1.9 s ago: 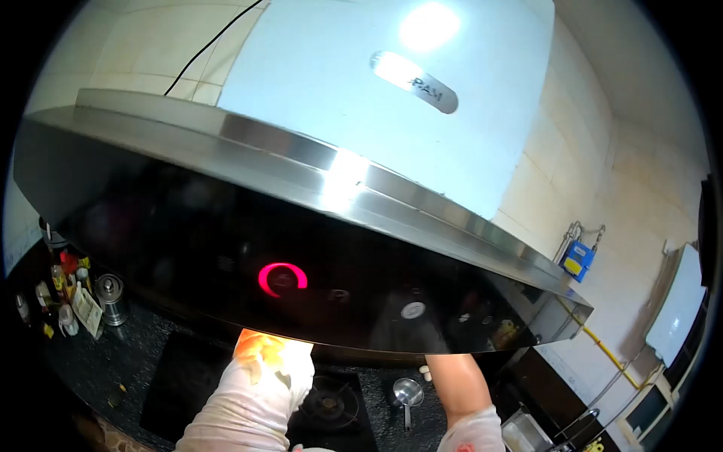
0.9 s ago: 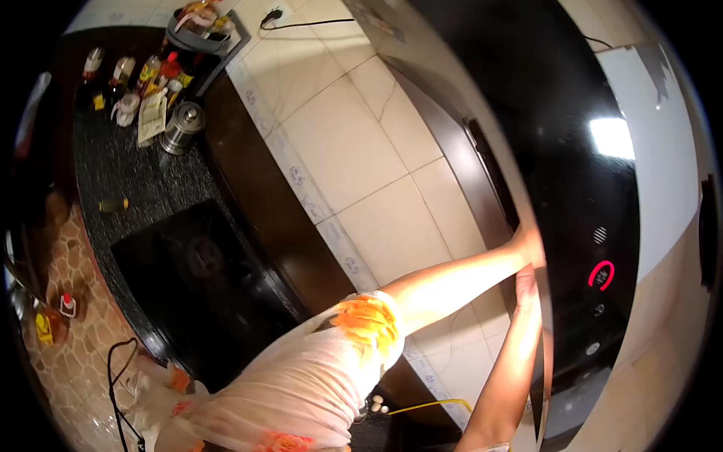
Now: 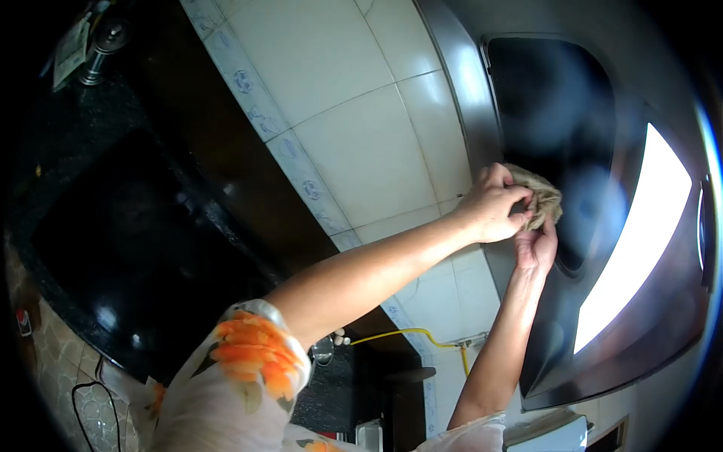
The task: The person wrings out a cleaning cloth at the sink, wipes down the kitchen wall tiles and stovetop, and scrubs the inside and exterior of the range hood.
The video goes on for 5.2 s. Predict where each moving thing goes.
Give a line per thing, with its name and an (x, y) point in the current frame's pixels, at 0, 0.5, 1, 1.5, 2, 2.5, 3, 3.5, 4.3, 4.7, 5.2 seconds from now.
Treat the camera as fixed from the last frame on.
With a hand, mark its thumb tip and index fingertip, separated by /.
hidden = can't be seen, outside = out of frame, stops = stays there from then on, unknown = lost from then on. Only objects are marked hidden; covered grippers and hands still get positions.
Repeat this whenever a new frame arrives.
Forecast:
tan cleaning cloth with yellow trim: (540, 198) (563, 158) (577, 149) (571, 105) (569, 176) (496, 137) (553, 127) (546, 132) (549, 175) (546, 151) (557, 165)
left hand: (522, 216)/(527, 190) (421, 229)/(421, 225) (438, 251)/(434, 254) (430, 245)/(425, 249) (408, 185)/(396, 200) (490, 133)/(492, 126) (544, 144)/(551, 130) (535, 140)/(542, 126) (544, 178)/(552, 165) (551, 165)/(554, 154) (567, 163)/(560, 155)
right hand: (550, 208)/(546, 195) (555, 163)/(565, 142) (562, 155)/(567, 135) (565, 114)/(565, 97) (561, 186)/(566, 173) (482, 170)/(510, 140) (538, 170)/(551, 160) (525, 166)/(542, 156) (471, 279)/(499, 244) (456, 297)/(481, 260) (446, 311)/(465, 280)

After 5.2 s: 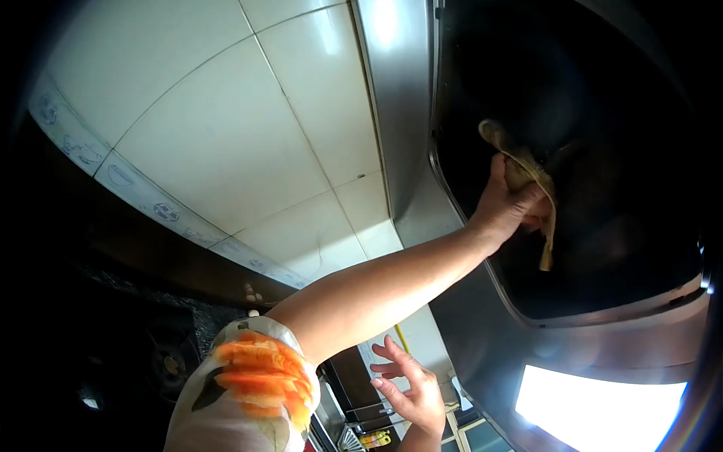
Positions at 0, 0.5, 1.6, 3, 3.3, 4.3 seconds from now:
tan cleaning cloth with yellow trim: (523, 177) (510, 200) (501, 193) (471, 110) (473, 81) (459, 129)
left hand: (543, 185)/(528, 158) (516, 193)/(508, 177) (430, 160)/(443, 185) (167, 233)/(185, 262) (176, 252)/(191, 277) (196, 305)/(208, 326)
right hand: (373, 382)/(389, 339) (397, 370)/(410, 336) (514, 193)/(526, 202) (496, 102)/(514, 98) (496, 64)/(510, 60) (481, 112)/(491, 113)

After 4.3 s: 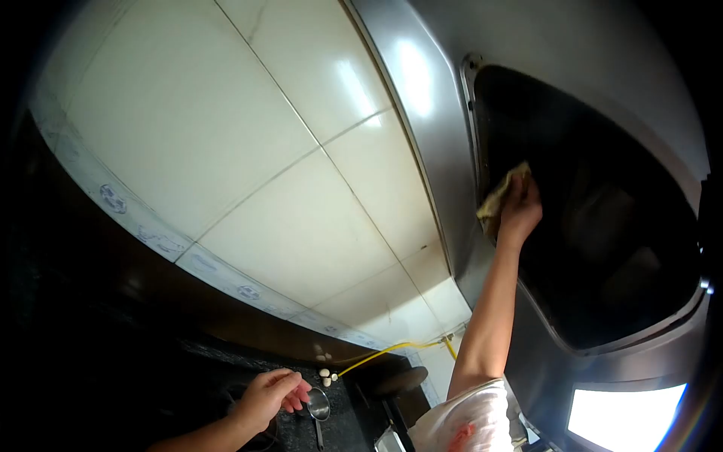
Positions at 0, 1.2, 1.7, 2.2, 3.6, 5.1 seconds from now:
tan cleaning cloth with yellow trim: (500, 197) (552, 198) (540, 234) (593, 221) (582, 219) (405, 375)
left hand: (294, 373)/(305, 389) (298, 370)/(312, 392) (258, 378)/(271, 397) (239, 379)/(256, 398) (241, 387)/(255, 404) (365, 439)/(364, 381)
right hand: (517, 178)/(525, 174) (563, 183)/(571, 165) (572, 215)/(569, 195) (613, 210)/(630, 207) (595, 223)/(626, 229) (447, 357)/(447, 326)

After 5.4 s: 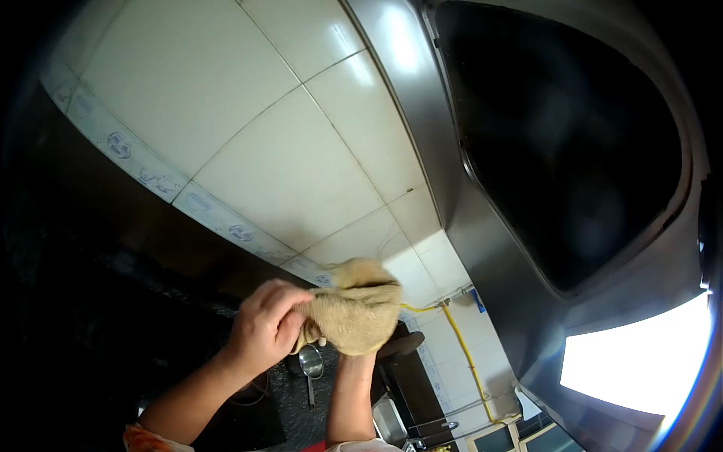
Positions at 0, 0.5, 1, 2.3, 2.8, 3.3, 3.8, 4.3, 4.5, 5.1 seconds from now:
tan cleaning cloth with yellow trim: (352, 308) (393, 265) (464, 160) (433, 164) (434, 138) (437, 99) (421, 57) (431, 26) (441, 44) (476, 32)
left hand: (299, 312)/(307, 299) (274, 294)/(274, 276) (266, 305)/(268, 298) (250, 321)/(248, 318) (260, 335)/(257, 333) (250, 332)/(247, 330) (243, 336)/(239, 334) (252, 342)/(247, 342) (249, 349)/(245, 348) (235, 355)/(232, 355)
right hand: (364, 292)/(367, 271) (402, 259)/(410, 249) (456, 170)/(474, 150) (418, 171)/(430, 143) (424, 158)/(435, 129) (429, 125)/(432, 90) (417, 89)/(416, 61) (418, 52)/(422, 34) (428, 49)/(442, 24) (483, 19)/(500, 12)

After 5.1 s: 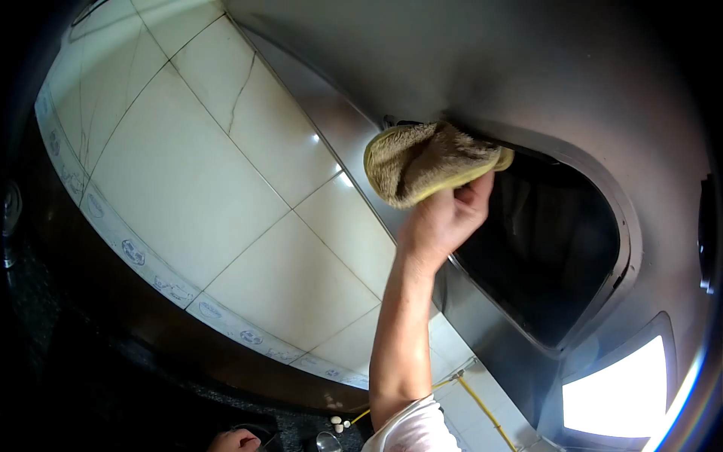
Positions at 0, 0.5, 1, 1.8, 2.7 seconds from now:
tan cleaning cloth with yellow trim: (432, 163) (452, 163) (413, 240) outside outside
left hand: (257, 442)/(254, 442) (263, 439)/(258, 439) (256, 404)/(257, 400) outside/(248, 442) outside
right hand: (436, 148)/(451, 134) (485, 158)/(509, 140) (434, 260)/(433, 229) (301, 442)/(274, 435) outside

